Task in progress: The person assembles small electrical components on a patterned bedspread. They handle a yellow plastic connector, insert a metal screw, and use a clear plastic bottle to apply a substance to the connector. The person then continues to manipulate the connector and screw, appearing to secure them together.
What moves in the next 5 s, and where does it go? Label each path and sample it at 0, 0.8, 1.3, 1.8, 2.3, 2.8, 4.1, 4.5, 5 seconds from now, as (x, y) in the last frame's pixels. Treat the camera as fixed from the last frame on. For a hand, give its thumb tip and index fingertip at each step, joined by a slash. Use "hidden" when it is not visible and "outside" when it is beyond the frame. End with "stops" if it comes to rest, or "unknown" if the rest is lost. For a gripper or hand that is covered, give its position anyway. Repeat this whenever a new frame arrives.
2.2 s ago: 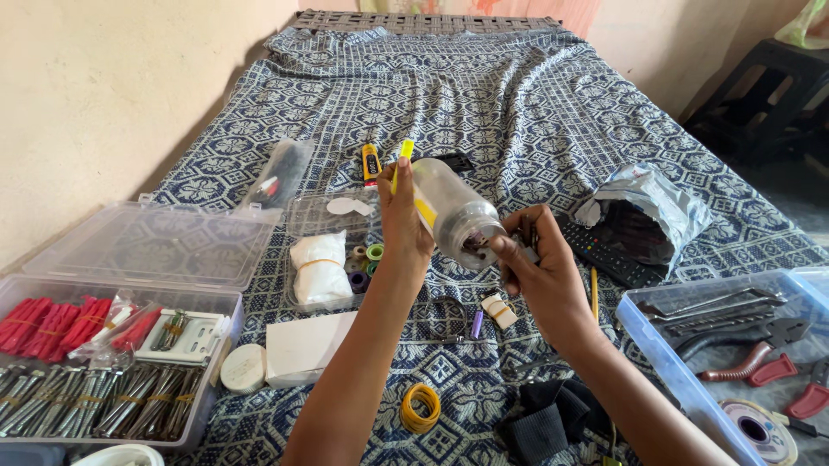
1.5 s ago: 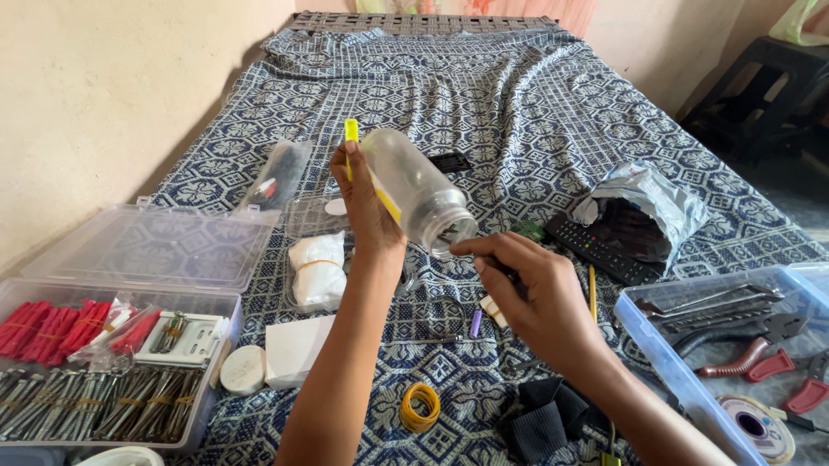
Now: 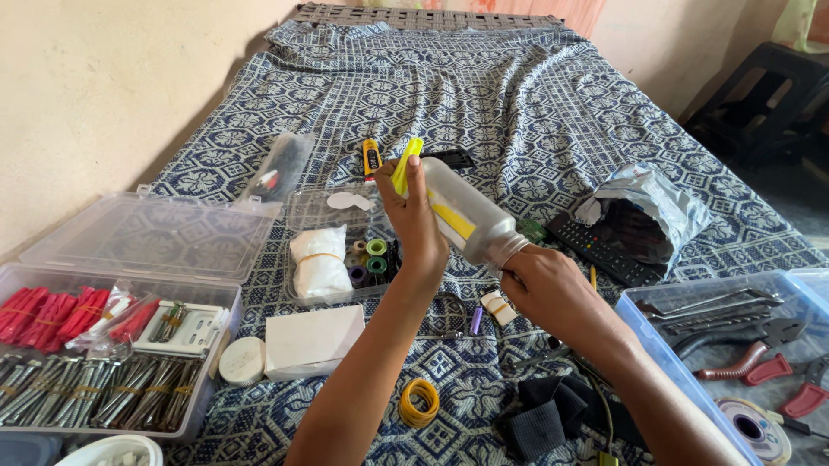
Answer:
clear plastic jar with yellow label: (464, 215) (461, 218) (462, 219) (454, 211) (460, 214) (453, 211) (458, 213) (437, 207) (491, 232)
yellow plastic clip half: (407, 164) (401, 169) (402, 170) (394, 167) (398, 166) (392, 169) (396, 161) (373, 171) (426, 199)
yellow plastic clip half: (411, 162) (405, 168) (406, 168) (398, 165) (402, 164) (395, 166) (399, 158) (376, 168) (428, 197)
left hand: (408, 162)/(410, 169) (403, 167)/(404, 175) (403, 167)/(403, 174) (394, 166)/(396, 171) (398, 164)/(400, 169) (392, 166)/(393, 171) (396, 160)/(399, 158) (372, 167)/(376, 172) (426, 197)/(424, 199)
right hand: (504, 275)/(503, 265) (502, 277)/(499, 271) (505, 276)/(499, 271) (502, 283)/(480, 243) (500, 287)/(479, 256) (506, 275)/(482, 252) (490, 290)/(485, 275) (523, 266)/(490, 236) (586, 212)/(591, 178)

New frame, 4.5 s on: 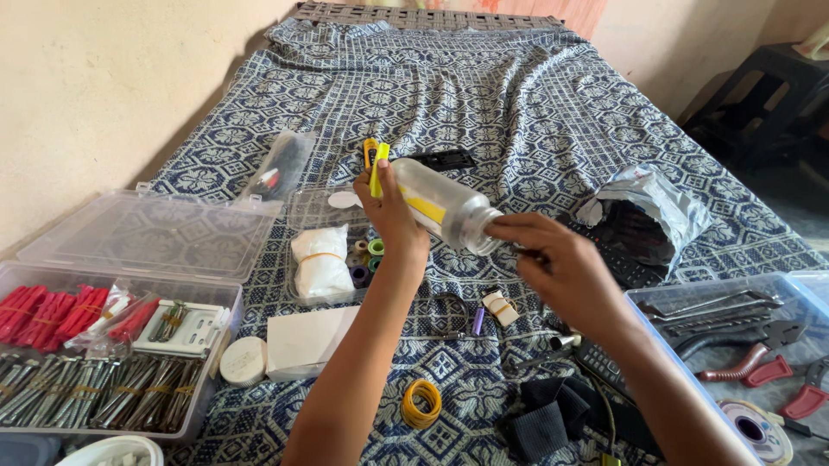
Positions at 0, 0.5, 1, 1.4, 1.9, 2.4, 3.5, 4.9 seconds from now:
clear plastic jar with yellow label: (442, 206) (495, 232) (504, 233) (540, 243) (546, 243) (545, 251) (515, 247) (507, 240)
yellow plastic clip half: (378, 168) (430, 198) (437, 200) (474, 217) (487, 225) (502, 235) (427, 323) (342, 364)
yellow plastic clip half: (381, 166) (433, 195) (439, 197) (476, 214) (489, 223) (504, 233) (428, 310) (343, 351)
left hand: (377, 165)/(381, 170) (430, 195)/(428, 198) (438, 200)/(436, 202) (474, 218)/(472, 222) (490, 225)/(485, 227) (507, 233)/(500, 237) (433, 331)/(428, 302) (339, 370)/(328, 349)
right hand: (529, 267)/(496, 236) (594, 213)/(600, 179) (593, 219)/(594, 185) (620, 205)/(619, 178) (609, 202)/(616, 177) (586, 195)/(583, 172) (534, 200)/(523, 177) (401, 357)/(394, 330)

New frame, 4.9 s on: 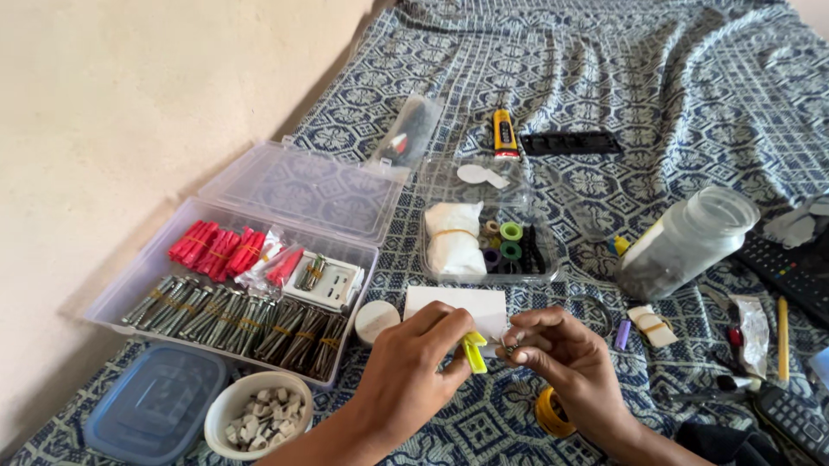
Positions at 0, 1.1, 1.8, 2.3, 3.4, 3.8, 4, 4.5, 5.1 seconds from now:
yellow plastic clip half: (474, 353) (488, 358) (480, 344) (482, 343) (487, 344) (493, 355) (493, 354) (492, 353) (492, 345)
yellow plastic clip half: (475, 340) (489, 346) (485, 331) (486, 331) (496, 339) (502, 348) (502, 345) (495, 345) (499, 337)
small metal spring: (505, 347) (512, 339) (512, 340) (536, 326) hidden hidden (540, 320) (508, 344) (518, 353)
left hand: (468, 358)/(463, 336) (481, 369)/(483, 343) (471, 345)/(472, 323) (472, 351)/(476, 324) (482, 354)/(471, 320) (492, 365)/(488, 337) (489, 359)/(488, 336) (489, 360)/(487, 335) (479, 348)/(483, 328)
right hand: (525, 353)/(518, 323) (533, 343)/(540, 321) (538, 352)/(529, 341) (553, 327)/(540, 314) (517, 361)/(512, 336) (532, 362)/(519, 338) (553, 342)/(544, 328) (530, 370)/(522, 344) (541, 358)/(532, 344)

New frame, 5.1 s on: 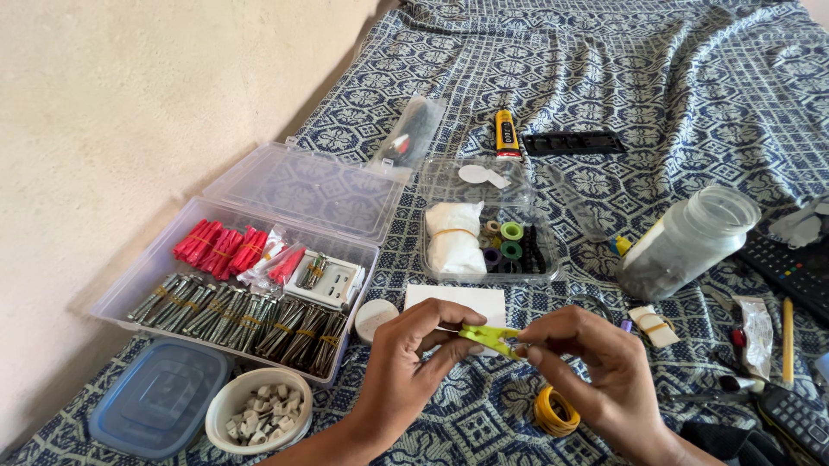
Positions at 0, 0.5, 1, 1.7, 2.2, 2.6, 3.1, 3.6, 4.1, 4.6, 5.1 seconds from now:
yellow plastic clip half: (488, 340) (485, 335) (488, 346) (483, 354) (485, 352) (485, 344) (481, 348) (483, 346) (449, 304) (460, 304) (485, 326)
yellow plastic clip half: (495, 333) (496, 327) (497, 338) (490, 345) (490, 342) (494, 343) (496, 344) (515, 339) (467, 388) (477, 407) (477, 407)
small metal spring: (514, 348) (541, 333) hidden hidden hidden hidden hidden hidden hidden (518, 345) (524, 337)
left hand: (476, 344)/(480, 324) (457, 332)/(471, 314) (469, 340)/(488, 321) (476, 346)/(492, 326) (490, 357)/(481, 308) (491, 368)/(489, 333) (496, 367)/(485, 345) (492, 367)/(492, 337) (450, 321)/(459, 298) (469, 329)/(463, 305) (492, 352)/(492, 331)
right hand: (537, 353)/(527, 340) (577, 315)/(558, 312) (514, 344)/(501, 354) (507, 363)/(504, 371) (510, 365)/(503, 369) (508, 366)/(497, 361) (511, 368)/(497, 358) (518, 356)/(505, 346) (481, 411)/(488, 395) (531, 347)/(507, 337) (536, 338)/(525, 324)

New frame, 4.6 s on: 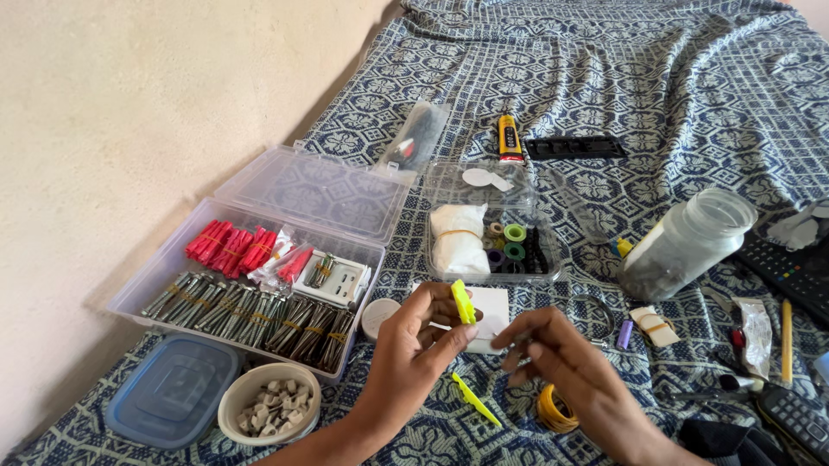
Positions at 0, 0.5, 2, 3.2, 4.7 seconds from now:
yellow plastic clip half: (464, 304) (488, 327) (498, 345) (472, 325) (488, 340)
yellow plastic clip half: (477, 400) (477, 400) (477, 400) (475, 399) (522, 346)
small metal spring: (521, 346) (527, 338) (513, 352) (487, 331) (502, 349)
left hand: (472, 329)/(467, 306) (495, 352)/(495, 332) (504, 371)/(498, 352) (476, 332)/(478, 325) (484, 347)/(496, 336)
right hand: (533, 347)/(510, 338) (538, 339)/(527, 325) (524, 360)/(510, 341) (485, 422)/(468, 391) (528, 364)/(526, 319)

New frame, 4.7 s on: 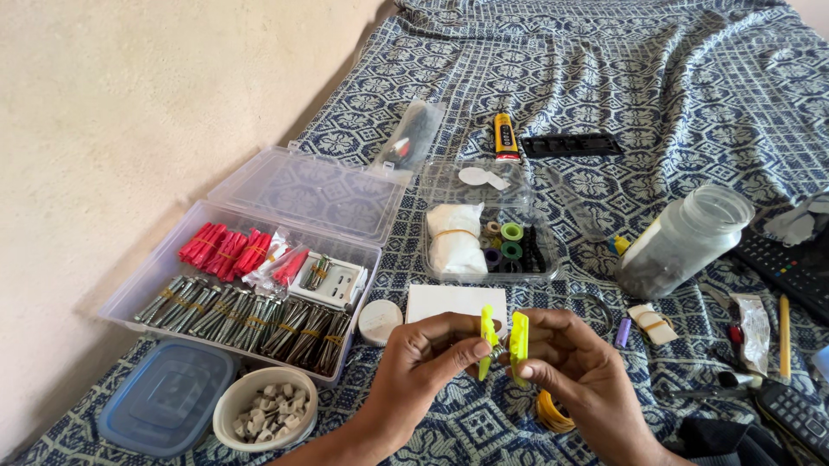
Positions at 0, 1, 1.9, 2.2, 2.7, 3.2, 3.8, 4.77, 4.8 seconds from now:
yellow plastic clip half: (486, 340) (491, 344) (492, 350) (495, 351) (491, 351) (494, 361) (496, 357) (503, 349) (504, 349)
yellow plastic clip half: (519, 346) (528, 356) (526, 355) (530, 348) (532, 354) (540, 346) (532, 349) (517, 352) (518, 352)
left hand: (482, 347)/(493, 336) (496, 362)/(490, 339) (501, 368)/(496, 337) (503, 370)/(498, 340) (503, 367)/(496, 340) (505, 378)/(498, 347) (505, 373)/(497, 347) (498, 368)/(502, 352) (497, 368)/(501, 352)
right hand: (525, 363)/(523, 317) (531, 379)/(532, 333) (529, 380)/(528, 335) (534, 371)/(535, 327) (537, 374)/(534, 335) (547, 369)/(540, 336) (536, 372)/(537, 337) (519, 380)/(520, 336) (519, 380)/(520, 336)

